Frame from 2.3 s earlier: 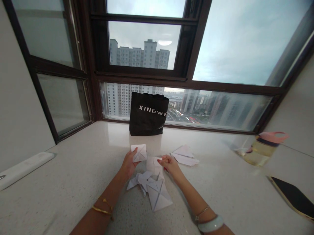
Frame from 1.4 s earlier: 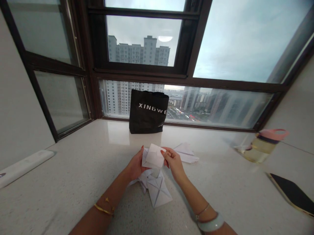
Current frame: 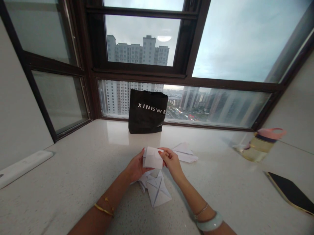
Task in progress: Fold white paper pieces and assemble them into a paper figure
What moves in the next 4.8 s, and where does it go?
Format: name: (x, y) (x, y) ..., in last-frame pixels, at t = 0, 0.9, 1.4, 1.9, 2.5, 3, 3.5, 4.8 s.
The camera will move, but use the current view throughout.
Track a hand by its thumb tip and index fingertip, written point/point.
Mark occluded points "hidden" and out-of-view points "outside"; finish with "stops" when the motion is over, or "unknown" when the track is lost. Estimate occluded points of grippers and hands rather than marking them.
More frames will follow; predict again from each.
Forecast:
folded white paper square: (154, 158) (136, 147) (138, 148) (141, 151) hidden hidden hidden hidden
folded white paper square: (158, 191) (158, 191) (160, 193) (155, 161) (145, 152) (144, 153) (143, 151) (144, 156)
left hand: (146, 149)/(154, 151) (134, 145)/(135, 143) (136, 146)/(138, 143) (140, 149)/(142, 147) (138, 146)/(145, 147) (137, 145)/(147, 146) (141, 146)/(145, 147) (143, 147)/(144, 141)
right hand: (160, 151)/(158, 151) (148, 169)/(149, 161) (158, 191)/(158, 180) (161, 156)/(162, 157) (152, 162)/(148, 155) (150, 165)/(145, 154) (150, 162)/(147, 153) (148, 163)/(152, 169)

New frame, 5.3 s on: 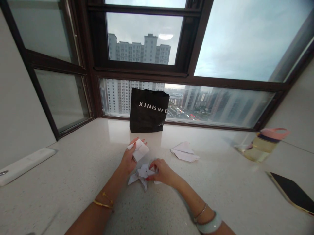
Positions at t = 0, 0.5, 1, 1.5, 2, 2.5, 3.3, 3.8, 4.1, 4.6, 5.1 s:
folded white paper square: (139, 149) (138, 150) (140, 151) (148, 157) (162, 161) (186, 168) (191, 169) stops
V-shaped folded white paper: (155, 178) (159, 175) (162, 180) (162, 180) (162, 180) (162, 180) (162, 180) (162, 180) (162, 180) (164, 185) (161, 174)
V-shaped folded white paper: (144, 172) (144, 172) (144, 172) (144, 172) (144, 172) (144, 172) (144, 172) (153, 153) (155, 152) (146, 151) (150, 155)
left hand: (138, 143)/(138, 138) (137, 143)/(139, 141) (139, 144)/(142, 141) (150, 149)/(154, 147) (153, 154)/(156, 148) (145, 149)/(147, 144) (144, 150)/(146, 146) (146, 149)/(149, 148) (150, 149)/(153, 145) (146, 151)/(144, 147) (147, 150)/(147, 148)
right hand: (146, 178)/(150, 170) (150, 167)/(155, 169) (156, 156)/(156, 158) (154, 155)/(154, 156) (166, 159)/(170, 165) (192, 168)/(194, 171) (169, 166)/(168, 162) (150, 160)/(155, 164) (150, 161)/(151, 164) (160, 183)/(158, 173) (155, 172)/(157, 169)

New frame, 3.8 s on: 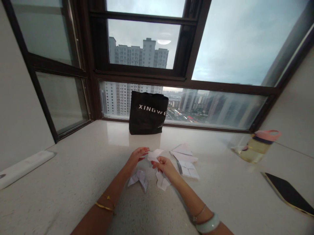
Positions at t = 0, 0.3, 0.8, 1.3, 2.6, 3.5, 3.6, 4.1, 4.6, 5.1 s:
V-shaped folded white paper: (162, 181) (162, 181) (164, 187) (161, 176) hidden hidden hidden hidden hidden hidden
V-shaped folded white paper: (155, 155) (156, 154) (147, 153) (151, 157) (144, 152) hidden hidden hidden hidden hidden
V-shaped folded white paper: (139, 178) (139, 178) (139, 178) (139, 178) (139, 179) (157, 160) (157, 162) (156, 159) (155, 159) (157, 162)
left hand: (146, 151)/(149, 150) (151, 151)/(154, 147) (147, 153)/(144, 149) (147, 152)/(148, 150) (141, 148)/(141, 146) (154, 156)/(153, 155) (155, 158)/(154, 156) (152, 155)/(152, 154) (152, 154)/(152, 153) (154, 154)/(159, 155)
right hand: (151, 163)/(155, 166) (151, 164)/(151, 166) (160, 185)/(158, 175) (156, 174)/(157, 171) (142, 185)/(143, 177) (158, 159)/(156, 158) (157, 160)/(154, 160) (158, 159)/(153, 159) (156, 159)/(154, 159) (155, 159)/(153, 162)

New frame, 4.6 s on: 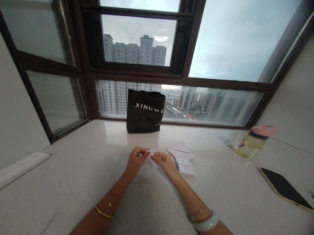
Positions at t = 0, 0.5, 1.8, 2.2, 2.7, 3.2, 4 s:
V-shaped folded white paper: (150, 157) (152, 160) (145, 158) (145, 159) (145, 159) (146, 159) (157, 163)
black smartphone with gold edge: (284, 187) (284, 187) (273, 174) (255, 159) (259, 163) (268, 175) (277, 181)
left hand: (149, 152)/(149, 151) (150, 152)/(156, 153) (144, 150)/(149, 154) (145, 150)/(149, 154) (144, 150)/(149, 154) (145, 150)/(150, 154) (153, 155)/(159, 155)
right hand: (152, 157)/(150, 157) (152, 157)/(149, 160) (261, 171)/(282, 174) (245, 166)/(266, 159) (248, 167)/(269, 165) (259, 173)/(275, 181) (161, 163)/(160, 161)

